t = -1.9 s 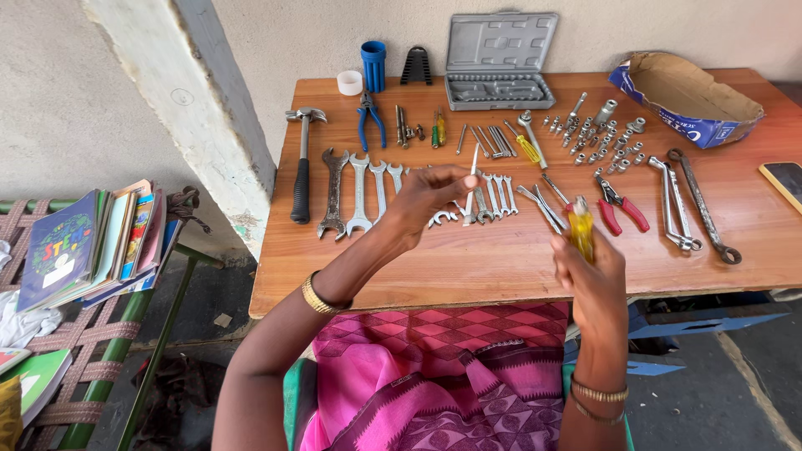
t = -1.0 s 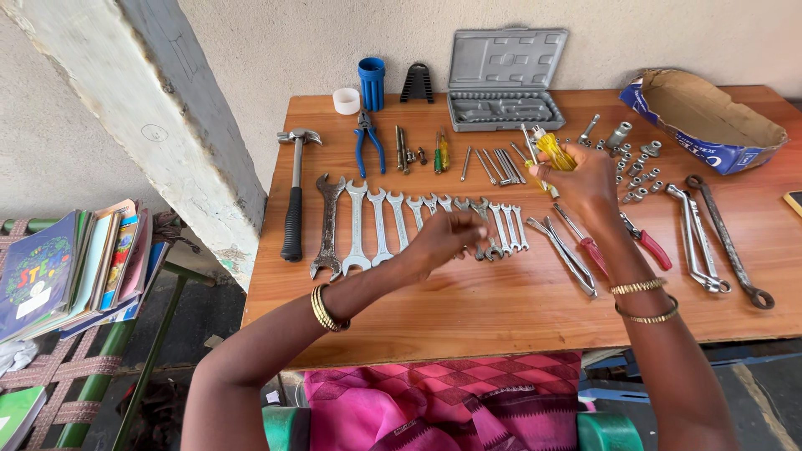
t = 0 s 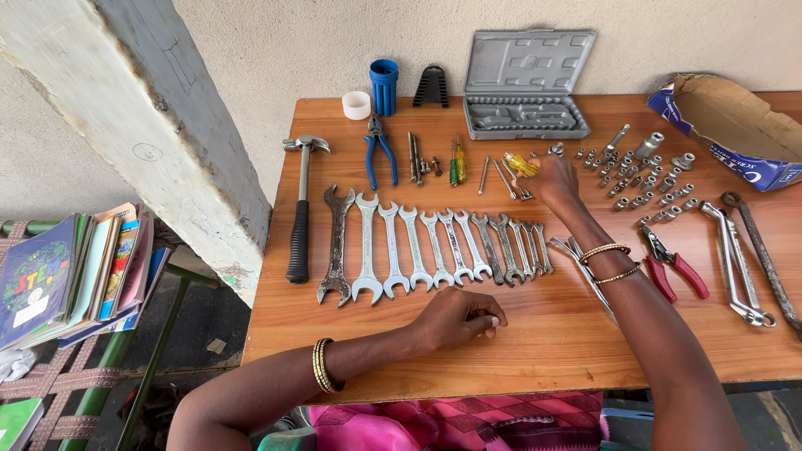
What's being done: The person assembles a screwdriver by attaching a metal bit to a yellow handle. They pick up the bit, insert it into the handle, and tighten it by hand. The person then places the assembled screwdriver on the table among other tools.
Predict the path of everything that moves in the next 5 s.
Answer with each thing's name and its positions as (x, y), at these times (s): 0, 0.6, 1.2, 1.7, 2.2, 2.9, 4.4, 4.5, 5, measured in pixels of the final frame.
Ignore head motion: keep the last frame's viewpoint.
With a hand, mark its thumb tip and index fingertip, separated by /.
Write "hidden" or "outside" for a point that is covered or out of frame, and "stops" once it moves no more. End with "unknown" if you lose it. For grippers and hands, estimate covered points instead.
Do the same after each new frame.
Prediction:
yellow screwdriver handle: (521, 164) (516, 164) (510, 163) (486, 159) (513, 169) (492, 284) (517, 317) (516, 317) (510, 318)
metal screwdriver bit: (482, 175) (482, 175) (482, 175) (485, 182) (490, 192) (454, 235) (478, 272) (477, 272) (471, 276)
left hand: (493, 322)/(499, 320) (495, 325)/(500, 325) (495, 327)/(499, 327) (491, 328)/(497, 328) (465, 270)/(473, 256) (456, 257)/(460, 249) (472, 286)/(472, 274) (469, 284)/(470, 276) (464, 284)/(461, 277)
right hand: (513, 184)/(521, 177) (512, 178)/(520, 175) (508, 177)/(515, 173) (478, 182)/(496, 175) (502, 198)/(513, 190) (473, 293)/(477, 286) (493, 315)/(510, 300) stops

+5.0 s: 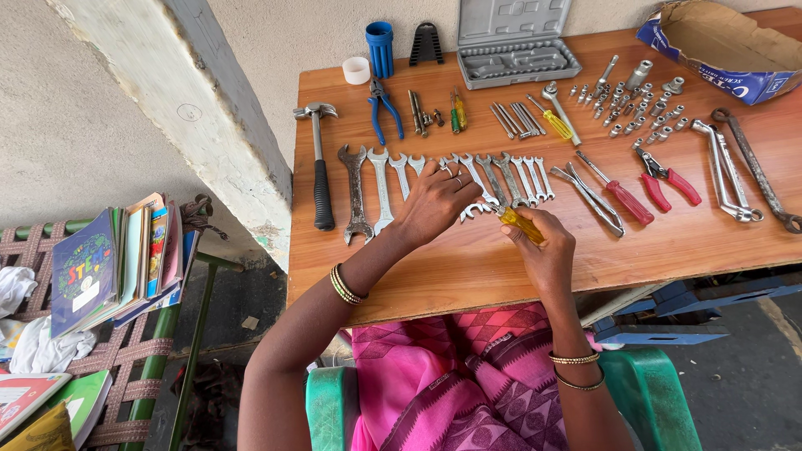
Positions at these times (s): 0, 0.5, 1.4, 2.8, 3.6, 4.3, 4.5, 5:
metal screwdriver bit: (482, 202) (475, 203) (485, 185) stops
left hand: (477, 200)/(474, 194) (479, 207)/(478, 204) (499, 216)/(504, 200) (504, 223)/(509, 206) (479, 185)/(499, 207) (475, 183)/(489, 210) (484, 199)/(506, 202) (486, 192)/(498, 200)

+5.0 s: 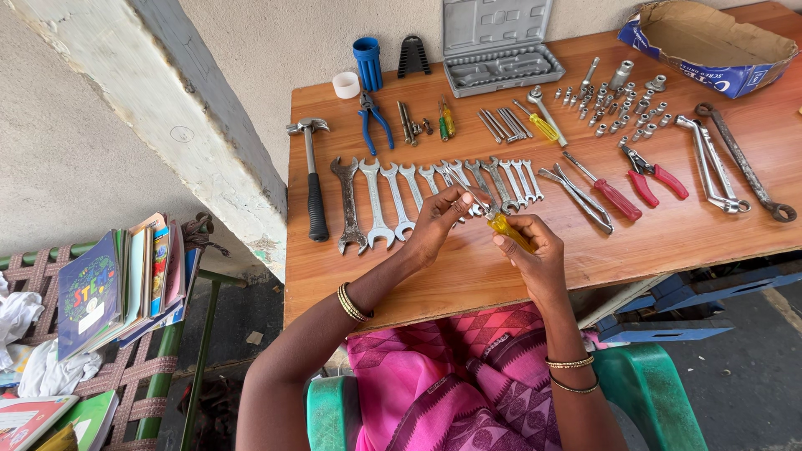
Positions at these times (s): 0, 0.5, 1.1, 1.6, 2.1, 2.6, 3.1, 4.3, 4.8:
yellow screwdriver handle: (508, 231) (507, 230) (506, 231) (506, 231) (507, 231) (505, 232) (500, 233) (485, 238) (481, 237)
metal screwdriver bit: (469, 193) (468, 193) (468, 193) (467, 194) (470, 195) (466, 197) (468, 187) (550, 237) (545, 227)
left hand: (470, 197)/(484, 204) (469, 197)/(488, 203) (471, 199)/(490, 207) (474, 201)/(494, 206) (486, 222)/(494, 210) (485, 223)/(490, 212) (488, 226)/(498, 212) (501, 250)/(501, 232) (501, 247)/(497, 238)
right hand: (497, 237)/(502, 223) (497, 237)/(502, 225) (496, 238)/(502, 226) (497, 238)/(502, 226) (499, 237)/(501, 226) (500, 238)/(498, 227) (511, 227)/(495, 225) (503, 240)/(514, 232) (506, 240)/(510, 233)

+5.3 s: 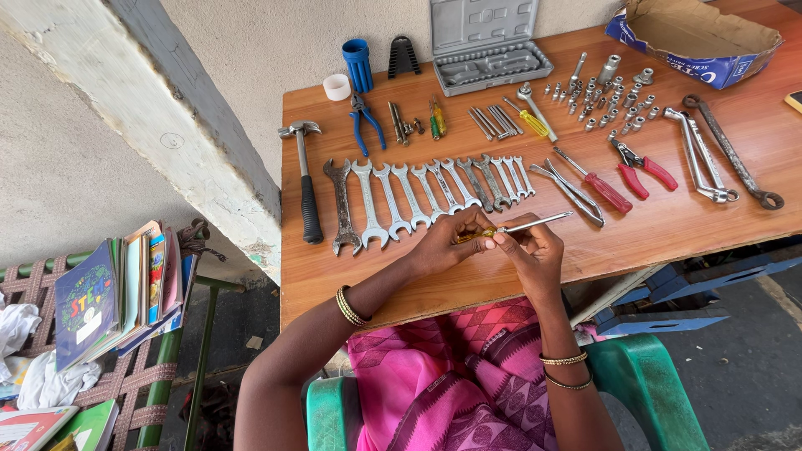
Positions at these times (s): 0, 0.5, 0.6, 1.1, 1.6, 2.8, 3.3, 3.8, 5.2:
yellow screwdriver handle: (475, 234) (469, 228) (469, 224) (474, 231) (482, 229) (476, 247) (472, 256) (480, 259) (481, 232)
metal screwdriver bit: (536, 222) (531, 209) (528, 204) (532, 222) (535, 212) (526, 222) (531, 223) (526, 215) (523, 204)
left hand: (494, 245)/(490, 234) (491, 239)/(478, 221) (489, 236)/(475, 216) (491, 241)/(493, 227) (493, 238)/(492, 226) (490, 243)/(494, 236) (485, 239)/(496, 256) (497, 257)/(502, 263) (494, 246)/(497, 219)
right hand: (498, 236)/(502, 228) (497, 233)/(508, 212) (496, 231)/(506, 211) (498, 232)/(495, 220) (501, 227)/(498, 218) (495, 237)/(496, 228) (504, 246)/(485, 235) (503, 239)/(495, 236) (553, 225)/(514, 222)

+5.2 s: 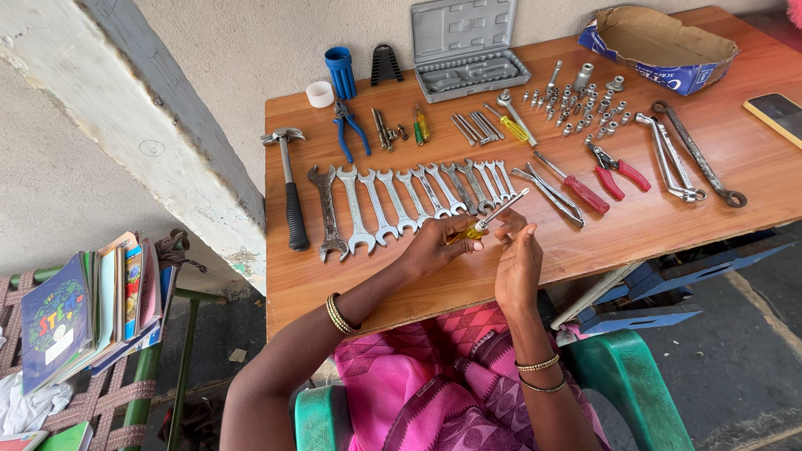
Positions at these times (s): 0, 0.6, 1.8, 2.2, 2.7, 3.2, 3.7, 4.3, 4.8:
yellow screwdriver handle: (465, 234) (468, 240) (456, 219) (459, 222) (460, 224) (456, 221) stops
metal screwdriver bit: (505, 207) (515, 219) (646, 158) (490, 120) (450, 124) (441, 121) (418, 131) (448, 136) (448, 136)
left hand: (478, 248)/(480, 222) (483, 255)/(483, 236) (469, 228)/(468, 205) (471, 233)/(469, 208) (472, 234)/(472, 210) (469, 231)/(471, 206) (468, 229)/(468, 204) (462, 224)/(462, 194) (454, 225)/(461, 200)
right hand: (534, 226)/(497, 224) (525, 226)/(500, 215) (643, 161)/(629, 161) (488, 133)/(488, 128) (456, 137)/(460, 124) (441, 129)/(449, 123) (420, 143)/(414, 128) (487, 140)/(485, 130) (498, 217)/(495, 200)

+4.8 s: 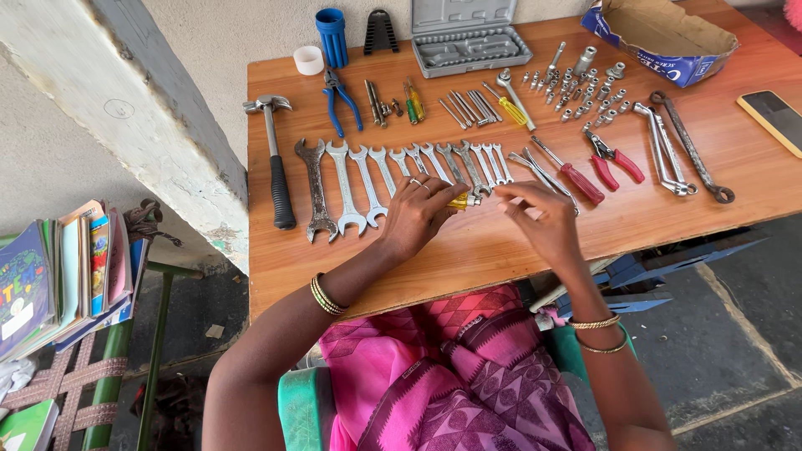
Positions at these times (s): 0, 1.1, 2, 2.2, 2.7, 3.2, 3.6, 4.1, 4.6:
yellow screwdriver handle: (456, 202) (454, 206) (459, 213) (459, 213) (460, 215) (461, 216) (461, 215) (464, 221) (465, 221)
left hand: (455, 212)/(465, 186) (454, 218)/(464, 195) (457, 218)/(468, 198) (457, 218)/(469, 198) (461, 221)/(471, 202) stops
right hand: (501, 206)/(499, 188) (503, 223)/(505, 187) (480, 215)/(478, 207) (476, 220)/(478, 205) (475, 223)/(481, 208) (475, 226)/(482, 212) (475, 226)/(484, 210) (483, 220)/(486, 223) (517, 221)/(490, 215)

